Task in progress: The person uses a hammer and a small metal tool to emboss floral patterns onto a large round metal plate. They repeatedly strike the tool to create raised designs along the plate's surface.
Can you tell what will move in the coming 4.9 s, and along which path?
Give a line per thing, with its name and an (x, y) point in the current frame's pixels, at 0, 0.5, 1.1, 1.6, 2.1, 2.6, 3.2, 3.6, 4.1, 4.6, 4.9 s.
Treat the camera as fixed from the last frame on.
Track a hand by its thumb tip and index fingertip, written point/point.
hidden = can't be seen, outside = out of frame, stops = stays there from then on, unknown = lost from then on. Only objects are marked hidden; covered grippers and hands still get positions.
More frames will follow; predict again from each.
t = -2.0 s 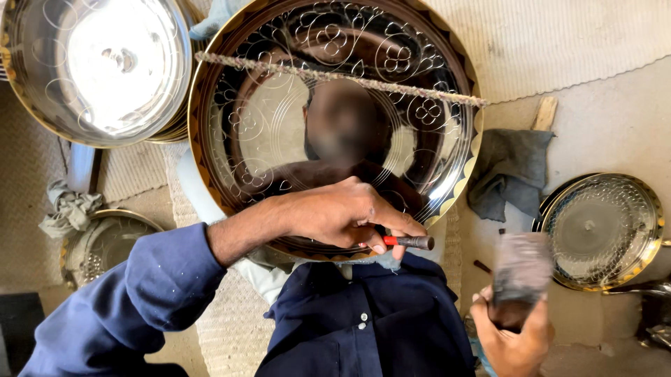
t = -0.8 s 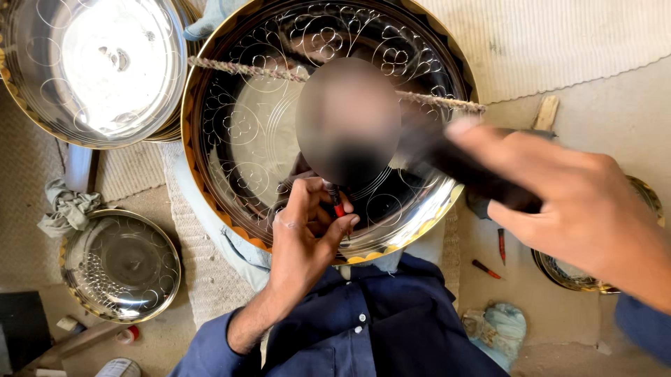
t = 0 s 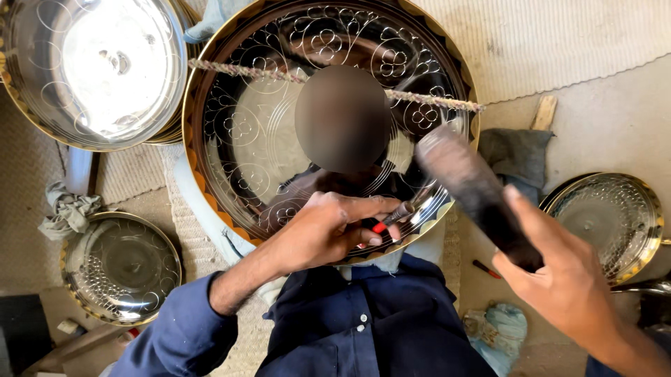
small metal punch with red band: (390, 220) (345, 200) (382, 217) (407, 247) (411, 234) (404, 229) (353, 193) (339, 196) (349, 194) (317, 199) (325, 199)
dark wooden mallet: (480, 197) (494, 127) (463, 209) (522, 270) (487, 258) (476, 249) (479, 204) (550, 105) (418, 143) (436, 179) (512, 156)
left hand: (374, 238)/(399, 199) (359, 213)/(338, 178) (383, 229)/(406, 198) (382, 251)/(429, 237) (386, 238)/(435, 225) (384, 237)/(427, 217) (358, 208)/(355, 172) (355, 209)/(335, 183) (360, 213)/(348, 181) (324, 220)/(313, 179) (326, 224)/(325, 177)
right hand: (497, 254)/(515, 188) (503, 196)/(541, 119) (501, 258)/(488, 194) (485, 284)/(533, 256) (480, 289)/(519, 263) (490, 278)/(526, 249) (487, 247)/(510, 192) (499, 197)/(532, 120) (481, 191)/(435, 115) (481, 223)/(465, 162) (489, 215)/(534, 151)

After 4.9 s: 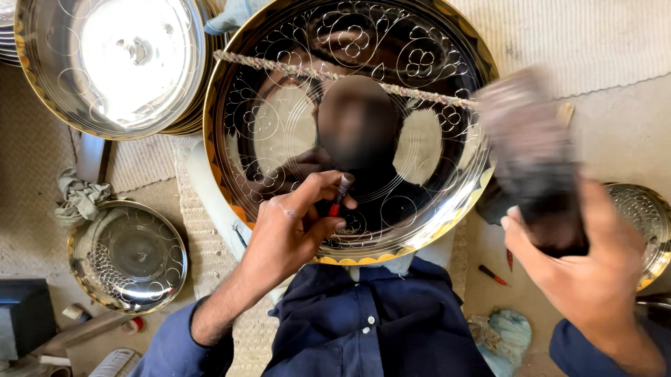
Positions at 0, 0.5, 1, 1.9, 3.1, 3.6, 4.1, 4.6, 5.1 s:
small metal punch with red band: (339, 199) (367, 216) (368, 218) (332, 192) (275, 175) (353, 192) (332, 213) (349, 198) (377, 209)
dark wooden mallet: (536, 165) (443, 231) (475, 225) (450, 219) (486, 216) (541, 262) (541, 181) (522, 249) (540, 220)
left hand: (338, 225)/(340, 177) (348, 236)/(379, 196) (349, 236)/(387, 200) (337, 213)/(346, 174) (283, 177)/(273, 159) (358, 216)/(354, 170) (328, 209)/(325, 197) (354, 218)/(352, 177) (368, 230)/(390, 190)
right hand: (507, 223)/(561, 162) (467, 281)/(471, 220) (473, 267)/(505, 224) (472, 261)/(497, 212) (428, 243)/(462, 216) (453, 244)/(477, 227) (454, 216)/(480, 210) (442, 243)/(472, 224) (473, 262)/(506, 241)

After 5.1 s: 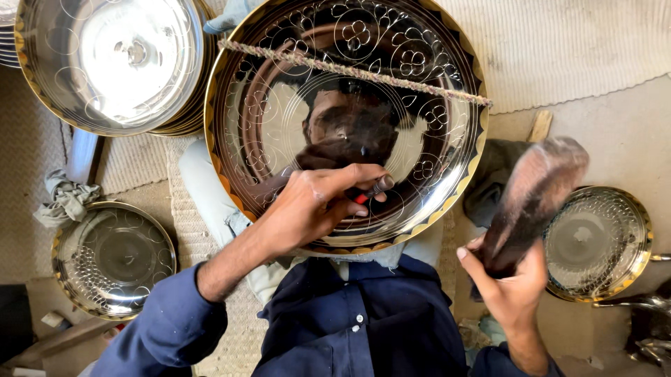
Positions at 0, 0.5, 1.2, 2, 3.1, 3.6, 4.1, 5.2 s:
small metal punch with red band: (371, 192) (377, 196) (381, 198) (329, 180) (338, 184) (366, 181) (394, 219) (395, 226)
dark wooden mallet: (527, 207) (584, 275) (480, 191) (437, 112) (427, 163) (457, 170) (449, 233) (453, 250)
left hand: (363, 214)/(384, 172) (361, 212)/(391, 175) (357, 208)/(396, 175) (335, 195)/(322, 158) (346, 192)/(334, 165) (364, 200)/(371, 157) (376, 228)/(416, 209) (377, 228)/(422, 224)
right hand: (465, 251)/(496, 229) (520, 264)/(629, 256) (471, 239)/(492, 192) (467, 185)/(477, 95) (494, 196)/(425, 140) (492, 224)/(483, 147) (455, 270)/(483, 234) (460, 270)/(487, 258)

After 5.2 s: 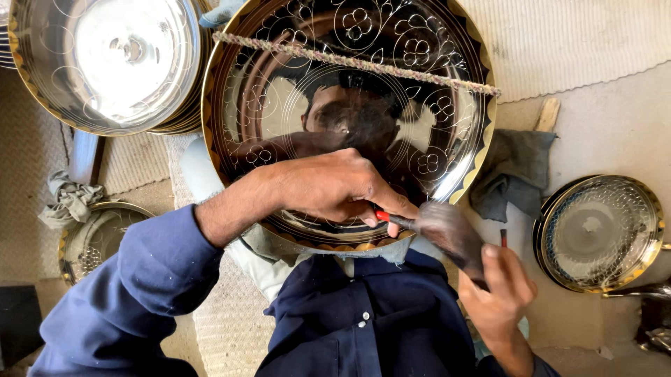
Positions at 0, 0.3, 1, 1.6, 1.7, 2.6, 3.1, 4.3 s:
small metal punch with red band: (396, 220) (398, 207) (320, 173) (316, 176) (322, 182) (314, 176) (355, 175) (336, 172)
dark wooden mallet: (457, 243) (499, 228) (413, 131) (397, 137) (402, 152) (411, 62) (430, 152) (453, 167)
left hand: (378, 223)/(424, 218) (381, 214)/(424, 198) (332, 179)/(313, 152) (329, 184)/(309, 165) (333, 184)/(312, 171) (338, 183)/(306, 171) (358, 182)/(361, 157) (351, 187)/(328, 154)
right hand: (465, 264)/(492, 251) (467, 253)/(517, 217) (505, 175)/(463, 99) (482, 177)/(417, 114) (499, 167)/(406, 126) (493, 158)/(456, 65) (510, 188)/(464, 135) (483, 199)/(496, 148)

